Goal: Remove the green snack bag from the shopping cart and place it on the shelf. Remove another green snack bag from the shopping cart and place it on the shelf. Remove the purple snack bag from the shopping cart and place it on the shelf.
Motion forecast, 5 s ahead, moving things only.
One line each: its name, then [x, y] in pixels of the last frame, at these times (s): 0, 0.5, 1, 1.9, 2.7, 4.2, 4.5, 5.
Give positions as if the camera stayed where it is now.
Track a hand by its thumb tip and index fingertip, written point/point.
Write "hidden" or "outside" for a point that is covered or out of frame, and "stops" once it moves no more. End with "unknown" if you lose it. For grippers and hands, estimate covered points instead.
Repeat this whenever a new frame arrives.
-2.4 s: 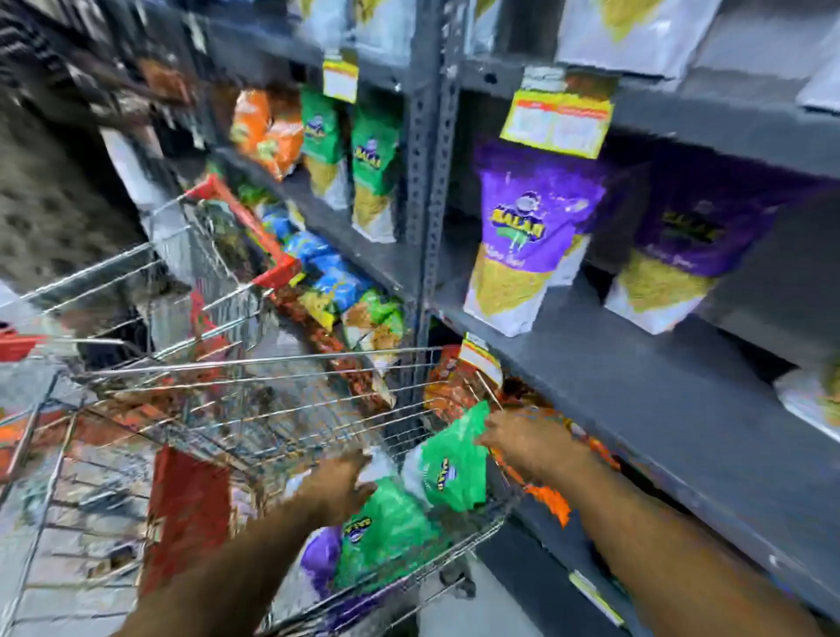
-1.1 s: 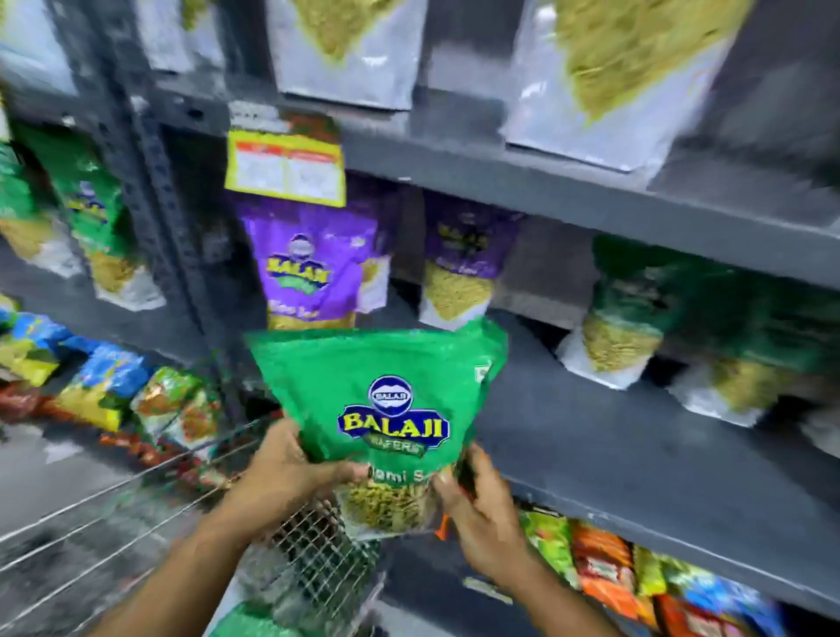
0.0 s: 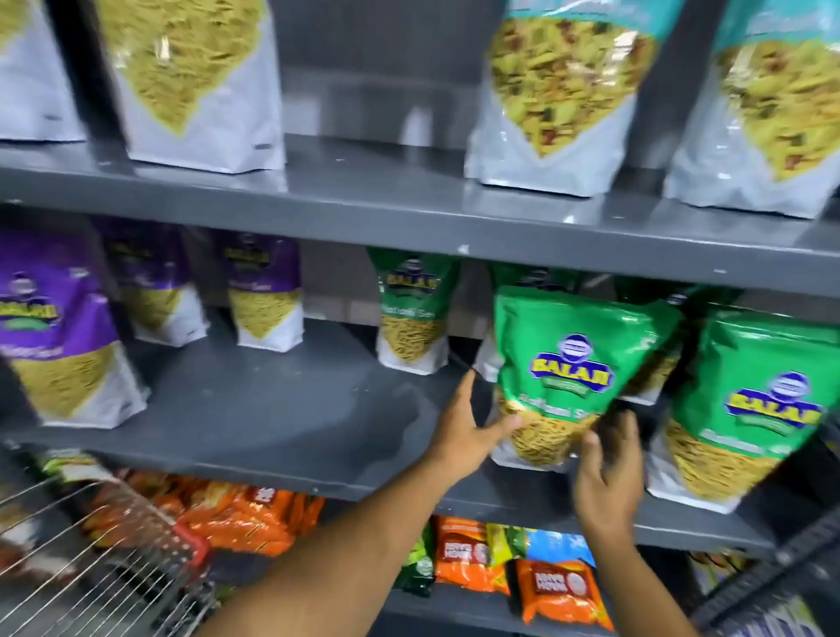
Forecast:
green Balaji Ratlami Sev bag: outside outside outside outside [384, 366] hidden hidden hidden
left hand: [518, 423]/[475, 374] outside outside outside [348, 328]/[354, 322] outside outside outside
right hand: [589, 433]/[616, 412] [144, 560]/[139, 554] outside outside [435, 331]/[432, 359] outside outside outside

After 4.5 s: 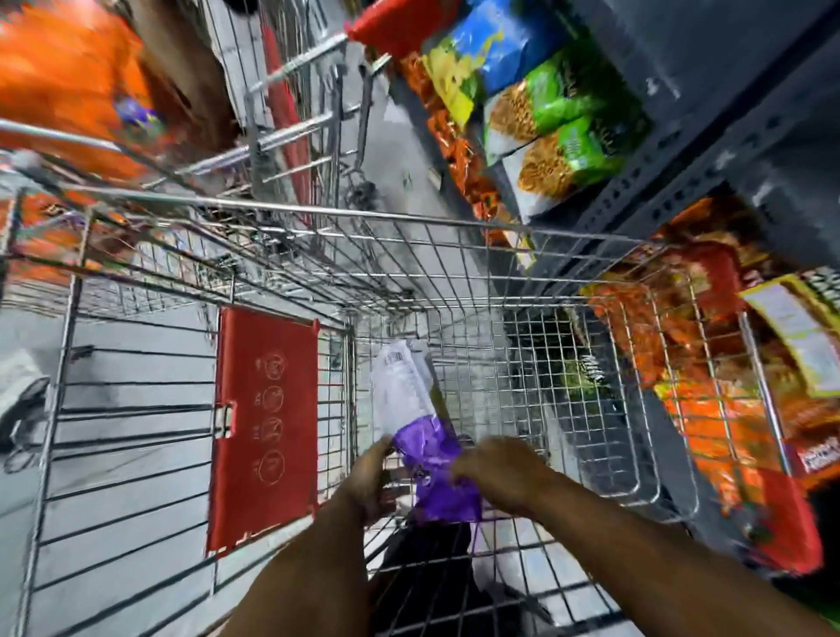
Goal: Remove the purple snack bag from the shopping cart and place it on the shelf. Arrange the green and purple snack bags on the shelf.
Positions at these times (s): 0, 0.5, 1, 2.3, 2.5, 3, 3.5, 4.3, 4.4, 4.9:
purple Balaji Aloo Sev bag: [421, 435] [480, 444] hidden outside stops
left hand: [391, 432]/[414, 456] [373, 443]/[413, 457] outside outside outside outside unknown
right hand: [461, 485]/[465, 489] [527, 399]/[526, 399] unknown

